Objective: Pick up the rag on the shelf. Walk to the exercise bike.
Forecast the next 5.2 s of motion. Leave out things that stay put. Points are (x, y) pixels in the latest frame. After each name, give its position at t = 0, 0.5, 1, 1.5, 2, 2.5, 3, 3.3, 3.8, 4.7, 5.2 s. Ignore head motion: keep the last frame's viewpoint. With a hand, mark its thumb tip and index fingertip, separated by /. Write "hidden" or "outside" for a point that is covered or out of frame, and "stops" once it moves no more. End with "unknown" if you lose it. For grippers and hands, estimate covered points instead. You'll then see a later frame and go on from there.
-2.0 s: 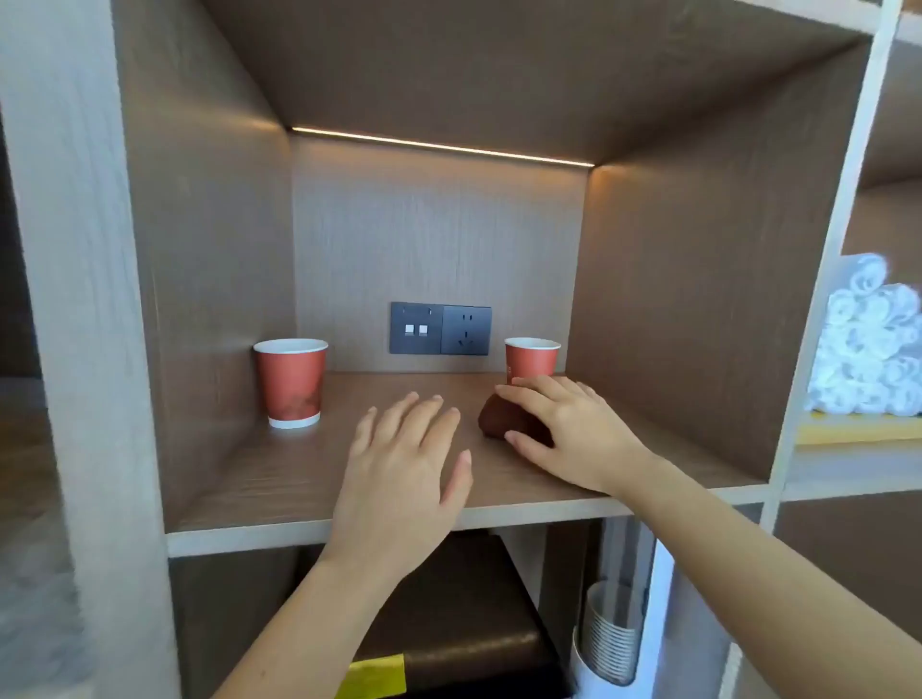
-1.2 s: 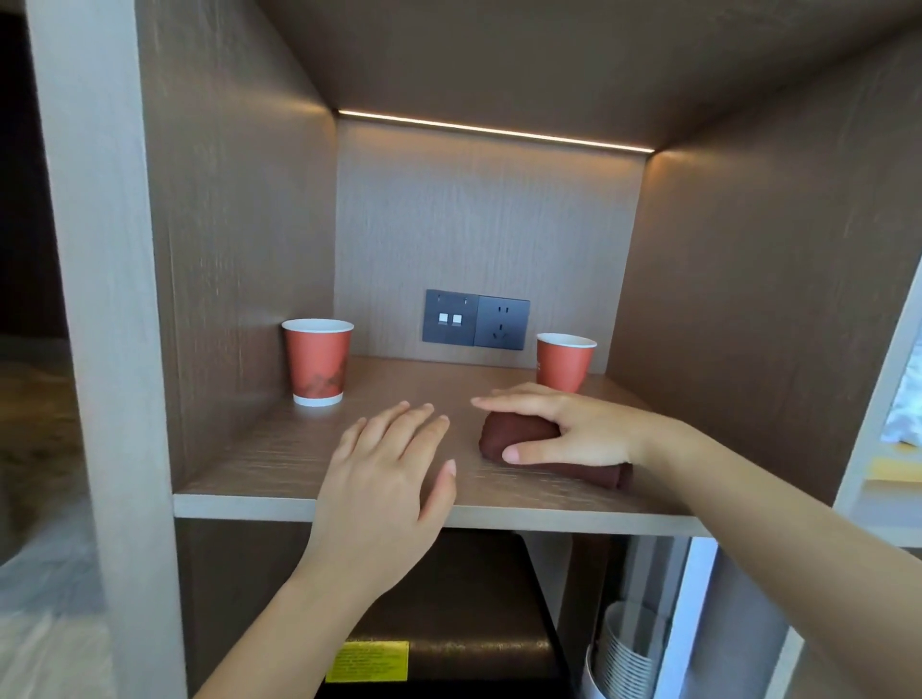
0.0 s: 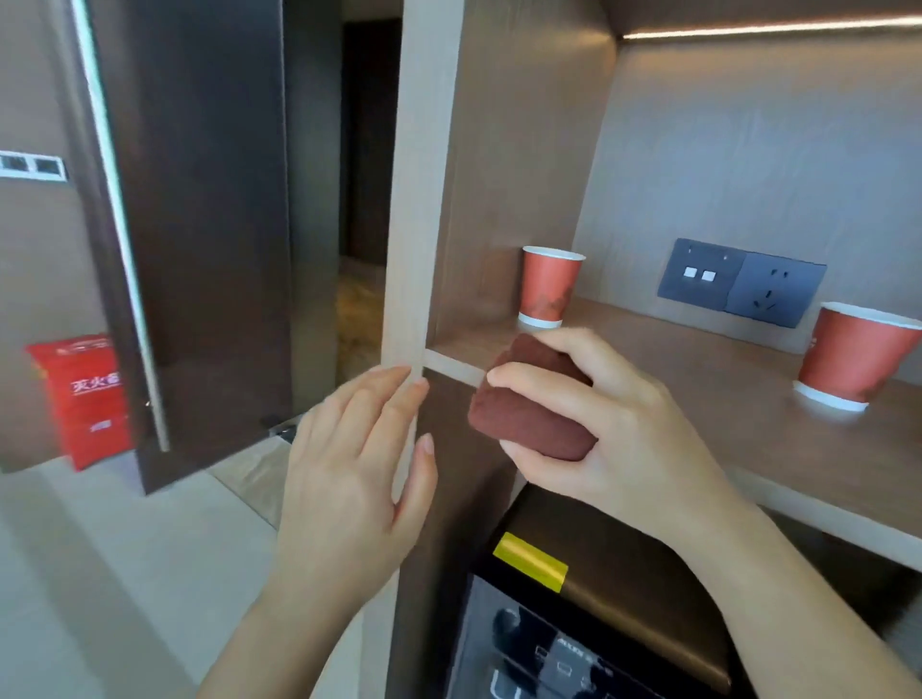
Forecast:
folded brown rag: (539, 406) (133, 511) hidden hidden hidden hidden hidden hidden hidden hidden hidden
left hand: (420, 428)/(416, 384) outside unknown
right hand: (505, 435)/(495, 374) (92, 544)/(79, 475) unknown

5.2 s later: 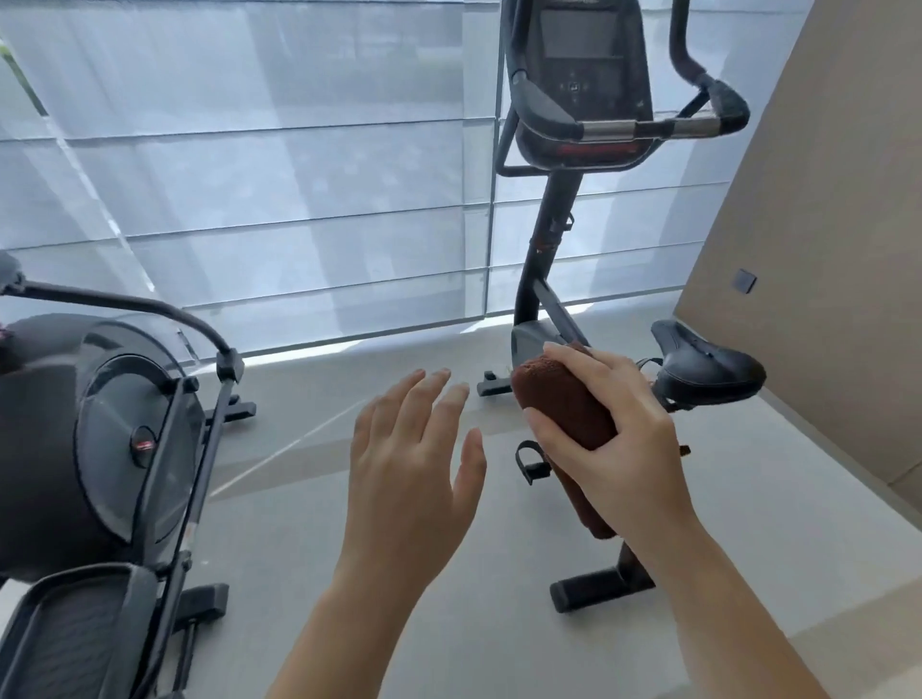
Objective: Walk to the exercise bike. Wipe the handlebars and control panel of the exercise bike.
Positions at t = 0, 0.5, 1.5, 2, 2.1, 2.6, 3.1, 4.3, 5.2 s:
folded brown rag: (569, 418) (472, 217) (464, 75) (494, 48) (498, 44) (509, 34) (515, 2) (517, 45) (500, 21)
left hand: (468, 426)/(455, 388) (425, 225)/(424, 216) (440, 91)/(445, 85) (475, 75)/(477, 58) (480, 65)/(482, 47) (500, 34)/(497, 16) (502, 35)/(499, 14) stops
right hand: (528, 415)/(541, 347) (452, 214)/(464, 182) (452, 72)/(463, 54) (482, 52)/(491, 25) (487, 46)/(496, 25) (500, 41)/(501, 21) (507, 2)/outside (510, 50)/(504, 35) (496, 30)/(495, 7)

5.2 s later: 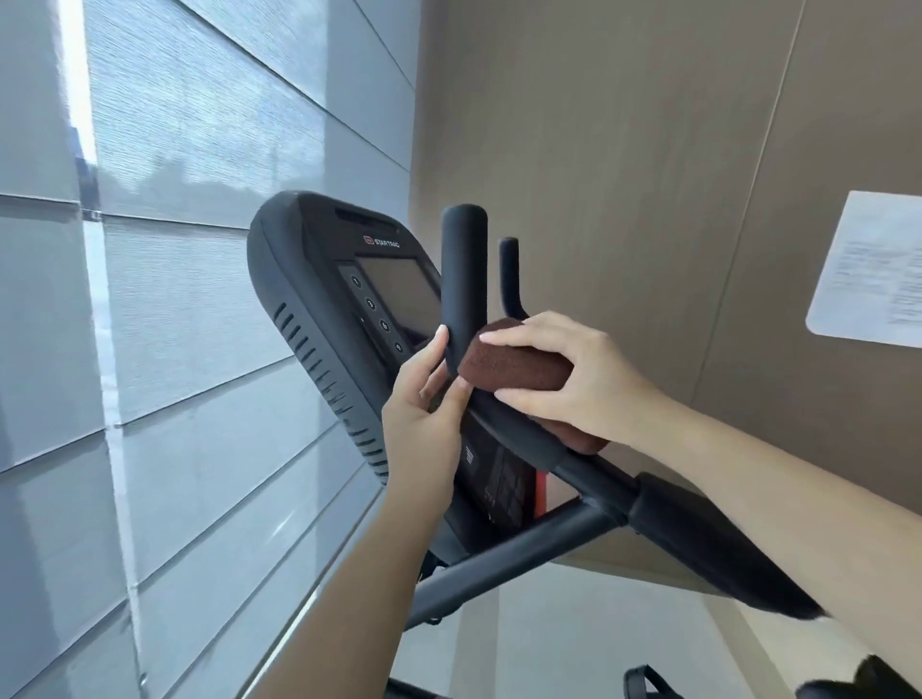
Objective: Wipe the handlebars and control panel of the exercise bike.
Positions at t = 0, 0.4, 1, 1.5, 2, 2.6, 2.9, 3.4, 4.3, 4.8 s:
folded brown rag: (530, 375) (507, 339) (502, 347) (519, 362) (477, 375) (445, 396) (425, 266) (457, 365) (490, 487) (475, 437)
left hand: (469, 376)/(449, 326) (461, 399)/(454, 350) (462, 374)/(453, 324) (440, 405)/(452, 350) (387, 337)/(396, 325) (350, 337)/(365, 344) (353, 343)/(368, 344) (359, 320)/(381, 322) (357, 402)/(392, 393) (405, 372)/(426, 324)
right hand: (498, 391)/(480, 330) (472, 338)/(488, 261) (467, 369)/(464, 294) (500, 357)/(514, 292) (454, 389)/(474, 345) (432, 397)/(453, 354) (412, 271)/(428, 224) (450, 375)/(457, 328) (494, 503)/(479, 437) (461, 436)/(471, 372)

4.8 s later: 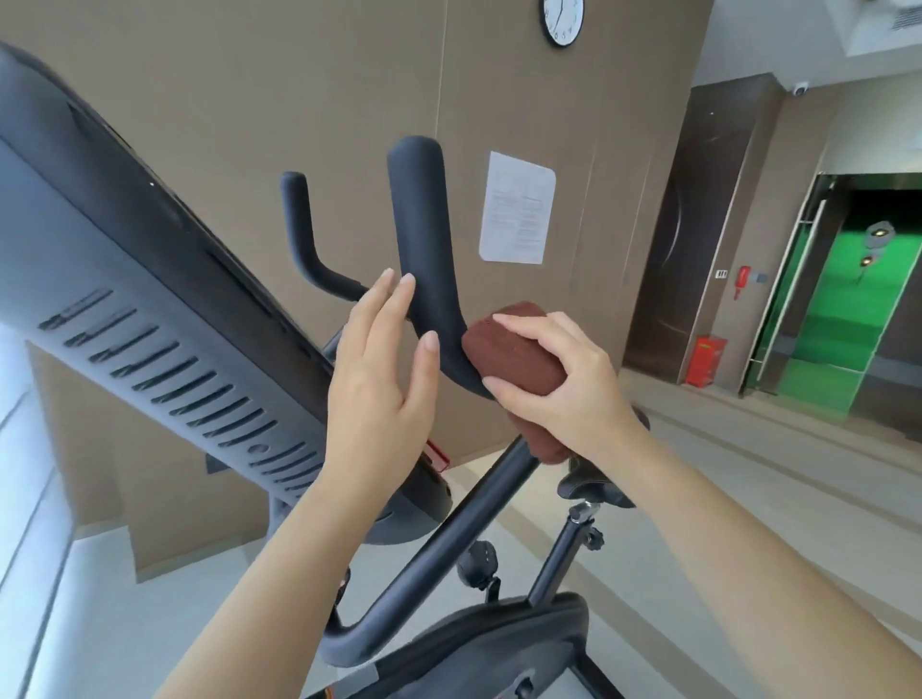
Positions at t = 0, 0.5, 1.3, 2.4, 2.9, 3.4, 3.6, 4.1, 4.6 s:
folded brown rag: (521, 369) (558, 334) (531, 318) (488, 319) (456, 277) (473, 295) (455, 261) (462, 280) (557, 352)
left hand: (428, 330)/(410, 269) (456, 334)/(429, 285) (450, 321)/(451, 270) (456, 339)/(440, 300) (459, 346)/(456, 309) (439, 295)/(417, 257) (448, 326)/(427, 291) (439, 295)/(412, 255) (476, 355)/(445, 329)
right hand: (486, 378)/(491, 311) (521, 334)/(515, 286) (507, 325)/(493, 268) (491, 327)/(478, 278) (465, 269)/(447, 214) (477, 307)/(482, 234) (461, 260)/(456, 199) (472, 286)/(462, 212) (566, 374)/(569, 354)

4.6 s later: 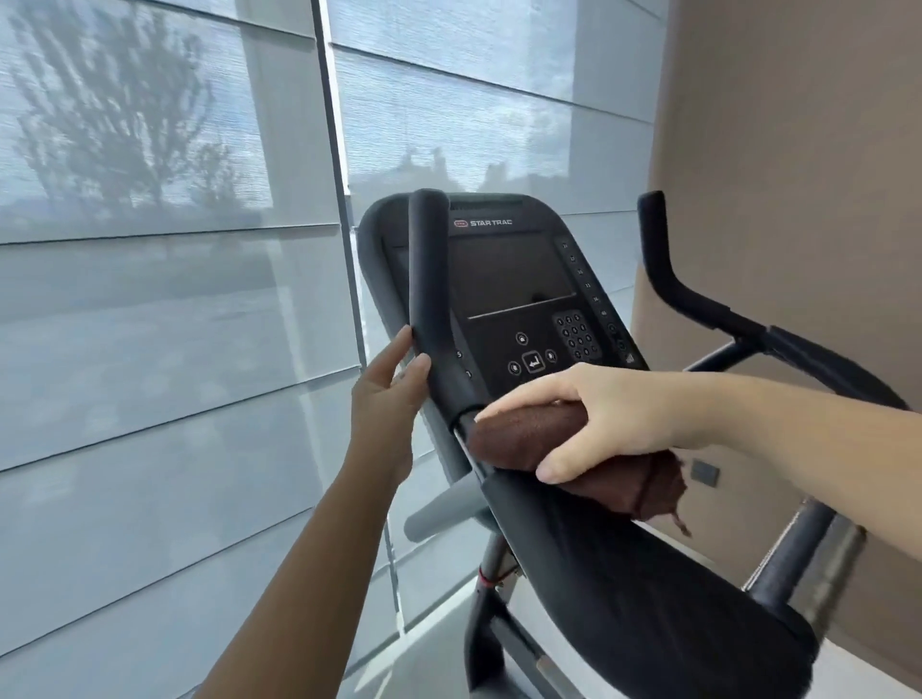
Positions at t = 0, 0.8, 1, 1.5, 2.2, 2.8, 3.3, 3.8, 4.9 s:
folded brown rag: (579, 454) (632, 495) (651, 510) (656, 630) (686, 586) (639, 520) (826, 600) (563, 522) (542, 590)
left hand: (423, 358)/(417, 329) (484, 436)/(507, 406) (494, 436)/(514, 410) (471, 460)/(493, 432) (479, 449)/(513, 435) (495, 446)/(530, 425) (542, 466)/(554, 456) (493, 438)/(512, 431) (517, 450)/(536, 436)

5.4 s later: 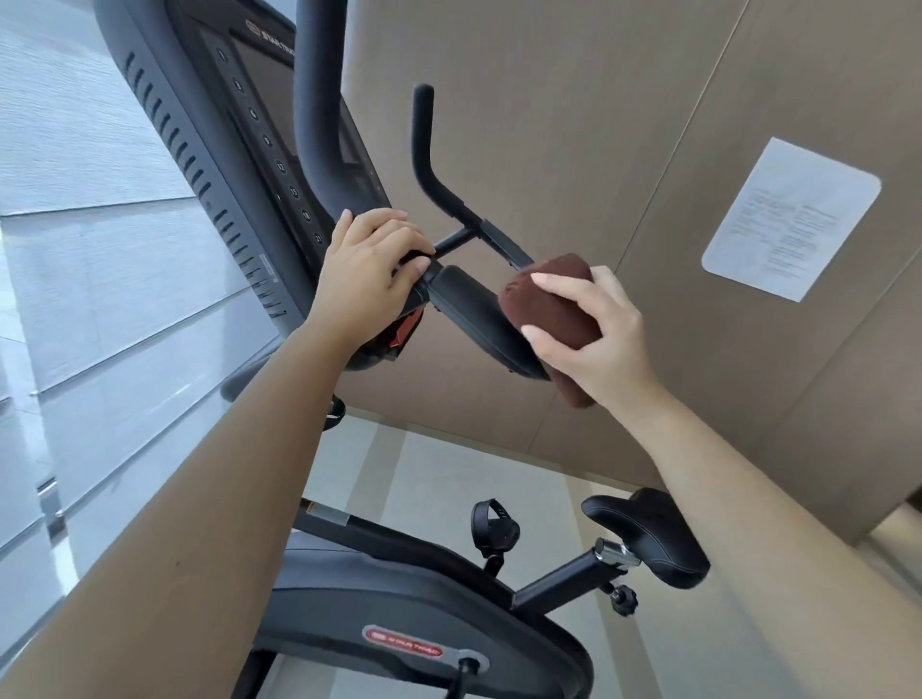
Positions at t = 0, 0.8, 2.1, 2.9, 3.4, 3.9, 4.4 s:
folded brown rag: (556, 317) (562, 455) (600, 451) (652, 348) (585, 350) (566, 321) (572, 336)
left hand: (417, 252)/(420, 247) (483, 302)/(483, 291) (493, 305)/(502, 300) (551, 345)/(538, 338) (553, 345)/(545, 343) (557, 341)/(545, 343) (551, 346)/(536, 348)
right hand: (523, 328)/(530, 278) (583, 409)/(590, 402) (587, 422)/(632, 411) (637, 333)/(664, 297) (578, 347)/(575, 297) (560, 329)/(556, 288) (574, 339)/(557, 304)

